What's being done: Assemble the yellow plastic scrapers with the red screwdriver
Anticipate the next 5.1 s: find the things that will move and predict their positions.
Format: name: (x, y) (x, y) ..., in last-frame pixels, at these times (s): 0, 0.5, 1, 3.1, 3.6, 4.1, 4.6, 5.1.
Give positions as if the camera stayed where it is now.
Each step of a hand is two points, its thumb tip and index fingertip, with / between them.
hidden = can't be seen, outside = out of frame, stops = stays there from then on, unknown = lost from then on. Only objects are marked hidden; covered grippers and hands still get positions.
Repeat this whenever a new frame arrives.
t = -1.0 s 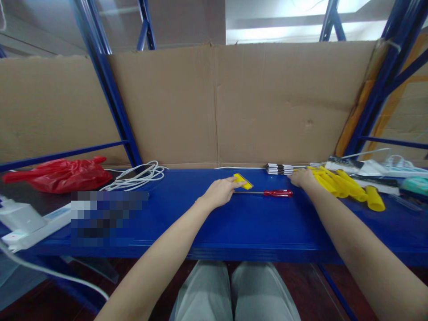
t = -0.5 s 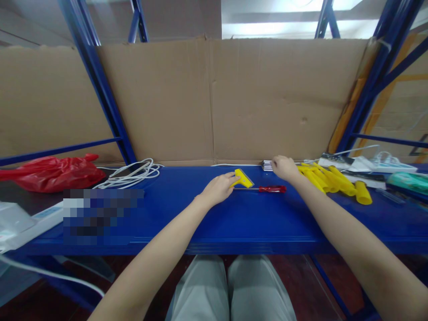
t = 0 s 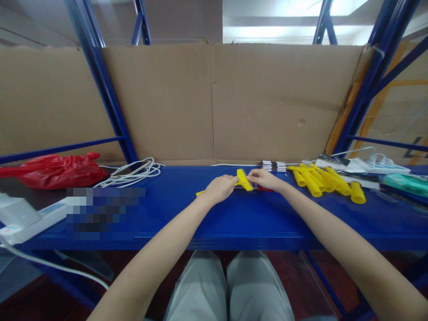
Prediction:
yellow plastic scraper: (235, 183) (234, 183) (234, 182) (111, 198) stops
right hand: (246, 178)/(249, 181) (257, 172)/(257, 175) (281, 173)/(286, 173) (284, 167)/(285, 172) (281, 169)/(281, 173) (280, 168)/(280, 172) (281, 166)/(281, 172) (213, 168)/(215, 179)

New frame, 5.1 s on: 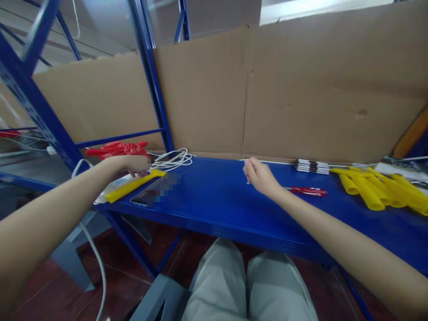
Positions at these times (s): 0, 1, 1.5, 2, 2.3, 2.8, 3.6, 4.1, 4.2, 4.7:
yellow plastic scraper: hidden hidden hidden hidden hidden hidden (360, 182) (247, 163) (244, 167) (242, 179)
left hand: (147, 165)/(149, 171) (152, 180)/(150, 185) unknown
right hand: (244, 161)/(245, 172) (170, 176)/(171, 182) (152, 179)/(153, 178) (152, 175)/(155, 176) (180, 160)/(181, 164) (341, 153)/(347, 142) (354, 185)/(355, 178) (258, 178)/(253, 160) (250, 188)/(246, 169) (283, 170)/(279, 174)

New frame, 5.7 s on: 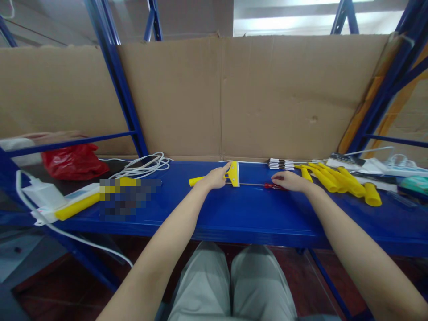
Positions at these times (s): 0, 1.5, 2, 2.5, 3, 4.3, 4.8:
yellow plastic scraper: (215, 177) (211, 185) stops
red-handled screwdriver: (262, 185) (264, 176) (264, 177) (264, 177) (261, 175) stops
left hand: (224, 180)/(232, 164) (223, 177)/(225, 176) stops
right hand: (272, 180)/(271, 184) (269, 179)/(270, 180) (269, 180)/(270, 180) (270, 179)/(270, 180) (268, 177)/(268, 177) stops

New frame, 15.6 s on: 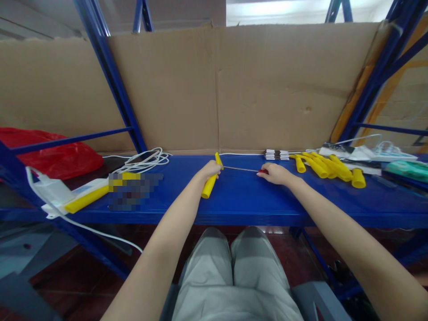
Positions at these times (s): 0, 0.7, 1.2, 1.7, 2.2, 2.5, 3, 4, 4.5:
right hand: (257, 172)/(262, 173) (259, 174)/(262, 170) (259, 174)/(262, 170) (260, 174)/(263, 171) (259, 173)/(261, 170) (262, 173)/(263, 170) (263, 175)/(265, 173) (224, 164)/(222, 163) (235, 162)/(231, 160)

